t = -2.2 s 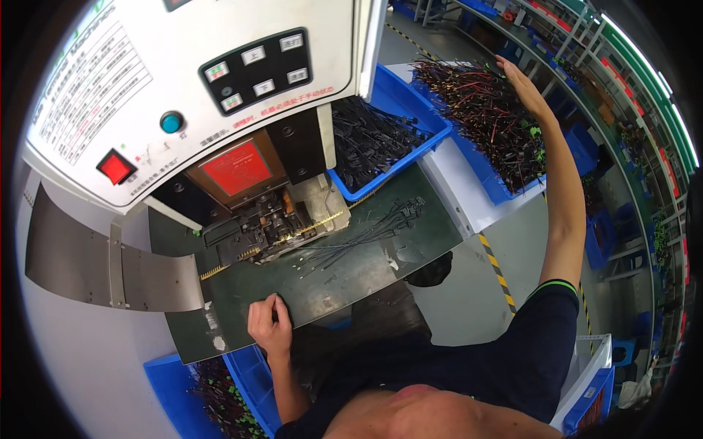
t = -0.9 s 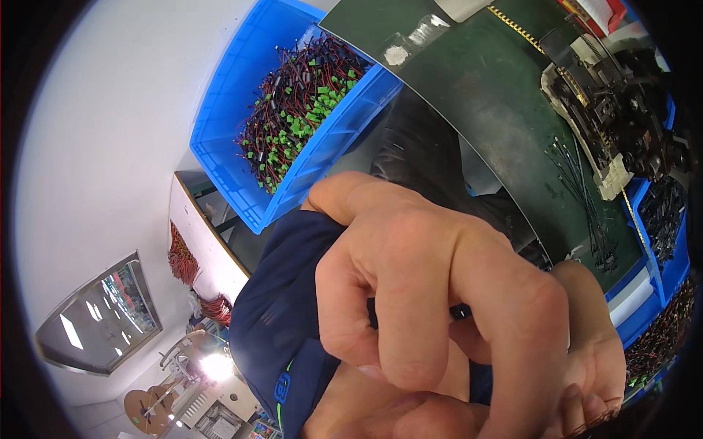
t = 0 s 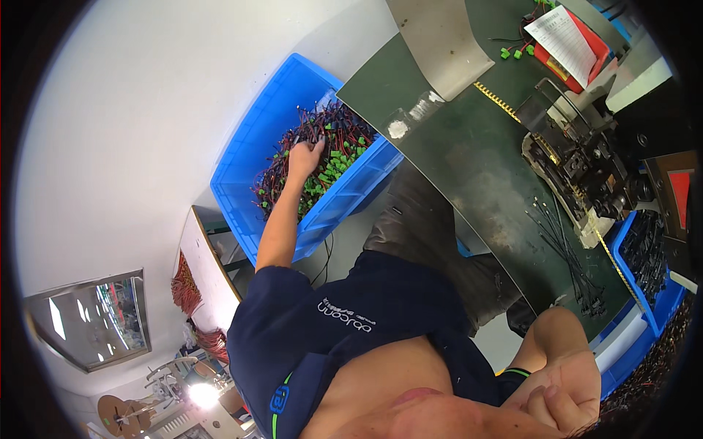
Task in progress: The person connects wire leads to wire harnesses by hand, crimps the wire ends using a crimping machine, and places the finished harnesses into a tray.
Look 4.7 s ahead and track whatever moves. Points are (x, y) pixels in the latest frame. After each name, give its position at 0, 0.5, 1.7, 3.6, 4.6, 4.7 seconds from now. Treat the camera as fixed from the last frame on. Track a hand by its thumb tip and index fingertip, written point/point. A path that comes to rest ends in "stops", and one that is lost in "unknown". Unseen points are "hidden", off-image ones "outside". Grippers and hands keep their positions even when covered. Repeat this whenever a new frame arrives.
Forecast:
bunch of red-black harnesses with green connectors: hidden (332, 137) (307, 141) (236, 51) (465, 126) (471, 131)
left hand: (323, 143)/(310, 154) (339, 137)/(321, 136) (309, 142)/(288, 145) (217, 51)/(219, 35) (467, 139)/(461, 94) (472, 150)/(466, 104)
right hand: (487, 436)/(501, 428) outside outside outside outside/(514, 431) (514, 433)/(540, 377)

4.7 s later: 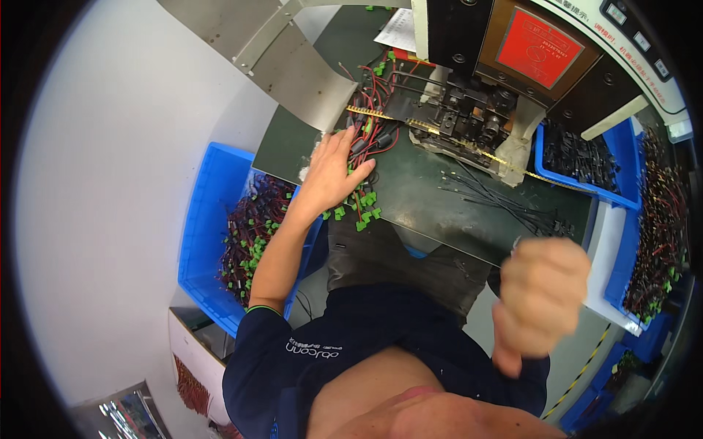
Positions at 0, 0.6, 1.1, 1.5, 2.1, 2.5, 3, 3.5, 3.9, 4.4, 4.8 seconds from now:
red-black harness with green connectors: hidden (323, 163) (266, 165) (266, 118) (246, 127) (222, 132) (201, 192) (290, 169) (311, 259) (419, 215) (420, 217)
black wire lead: hidden hidden hidden (524, 220) (475, 260) (439, 262) (430, 268) (421, 271) (435, 247) (439, 238) (439, 229)
left hand: (371, 163)/(352, 128) (329, 171)/(330, 157) (244, 164)/(241, 153) (236, 140)/(239, 131) (209, 142)/(214, 137) (185, 160)/(192, 149) (154, 177)/(168, 169) (284, 147)/(295, 154) (325, 252)/(322, 241) (418, 219)/(417, 214) (417, 205)/(420, 200)
right hand: (500, 363)/(504, 303) (488, 199)/(493, 193) (523, 198)/(525, 193) (532, 226)/(537, 222) (470, 264)/(476, 260) (443, 271)/(449, 266) (434, 275)/(439, 270) (424, 277)/(430, 272) (436, 256)/(437, 253) (423, 232)/(428, 230) (423, 229)/(425, 224)

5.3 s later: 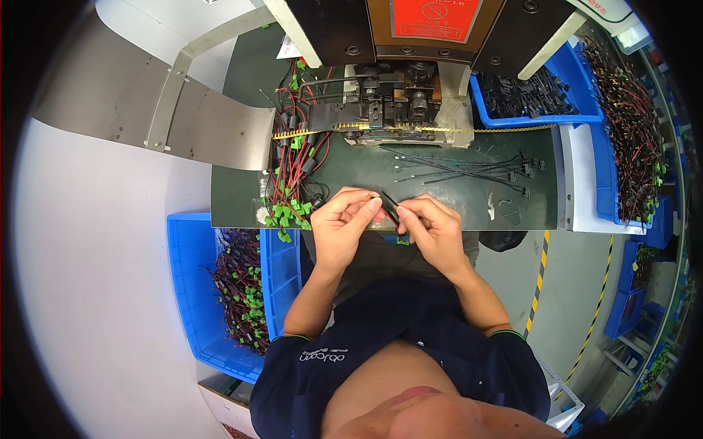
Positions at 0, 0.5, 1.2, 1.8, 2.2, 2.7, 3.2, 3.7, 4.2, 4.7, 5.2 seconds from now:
red-black harness with green connectors: (391, 212) (392, 219) (390, 224) (393, 226) (396, 227) (401, 221) (405, 200) (405, 200) (402, 201) (472, 238) hidden
black wire lead: (398, 206) (395, 214) (395, 212) (393, 213) (395, 214) (407, 216) (407, 209) (407, 211) (405, 212) (484, 297) hidden
left hand: (375, 204)/(375, 194) (374, 205)/(374, 196) (381, 209)/(380, 204) (380, 206)/(383, 199) (382, 206)/(387, 198) (370, 197)/(371, 194) (377, 205)/(371, 202) (379, 202)/(373, 197) (375, 216)/(365, 193) (314, 174)/(306, 163) (279, 212)/(284, 199)
right hand: (400, 212)/(399, 209) (395, 216)/(394, 213) (392, 205)/(392, 203) (390, 211)/(383, 214) (393, 212)/(385, 216) (408, 176)/(396, 179) (415, 138)/(403, 141) (416, 139)/(402, 140) (415, 139)/(402, 140) (498, 216)/(482, 222) unknown

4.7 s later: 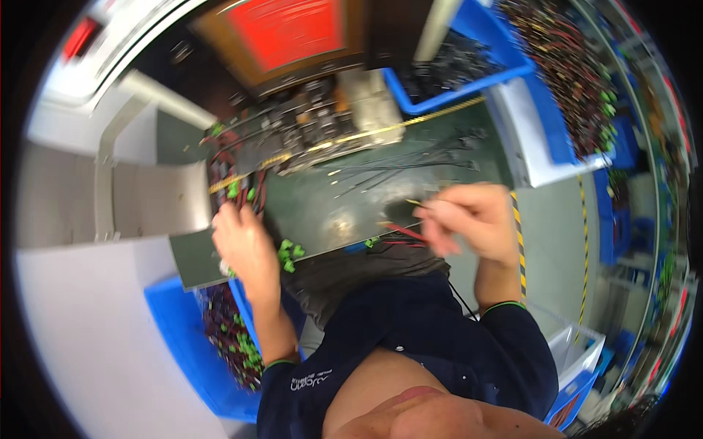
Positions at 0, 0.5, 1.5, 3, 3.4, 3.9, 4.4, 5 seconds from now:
red-black harness with green connectors: hidden hidden (283, 325) (332, 235) (340, 243) (339, 244) (340, 246) (350, 246)
black wire lead: hidden hidden hidden (343, 240) (343, 236) (341, 234) (341, 236) (357, 254)
left hand: (258, 214)/(248, 206) (234, 263)/(234, 250) (235, 319)/(253, 307) (323, 235)/(318, 224) (332, 233)/(327, 233) (331, 231)/(327, 233) (327, 230)/(325, 230) (325, 228)/(327, 216)
right hand: (443, 204)/(429, 215) (630, 58)/(631, 63) (382, 167)/(379, 159) (346, 243)/(348, 237) (342, 236)/(342, 230) (343, 230)/(339, 228) (340, 231)/(337, 232) (339, 228)/(332, 236)

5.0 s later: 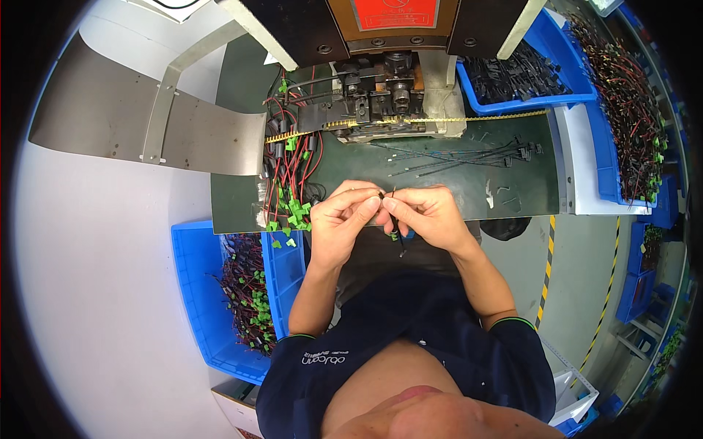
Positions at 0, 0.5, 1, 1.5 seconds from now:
red-black harness with green connectors: (393, 224) (391, 224) (404, 220) (409, 201)
black wire lead: (399, 234) (392, 231) (408, 219) (412, 209)
left hand: (374, 201)/(378, 190) (375, 204)/(379, 195) (329, 210)/(332, 210) (269, 176)/(257, 174)
right hand: (387, 204)/(378, 210) (388, 208)/(378, 216) (407, 182)/(395, 182) (405, 133)/(395, 137)

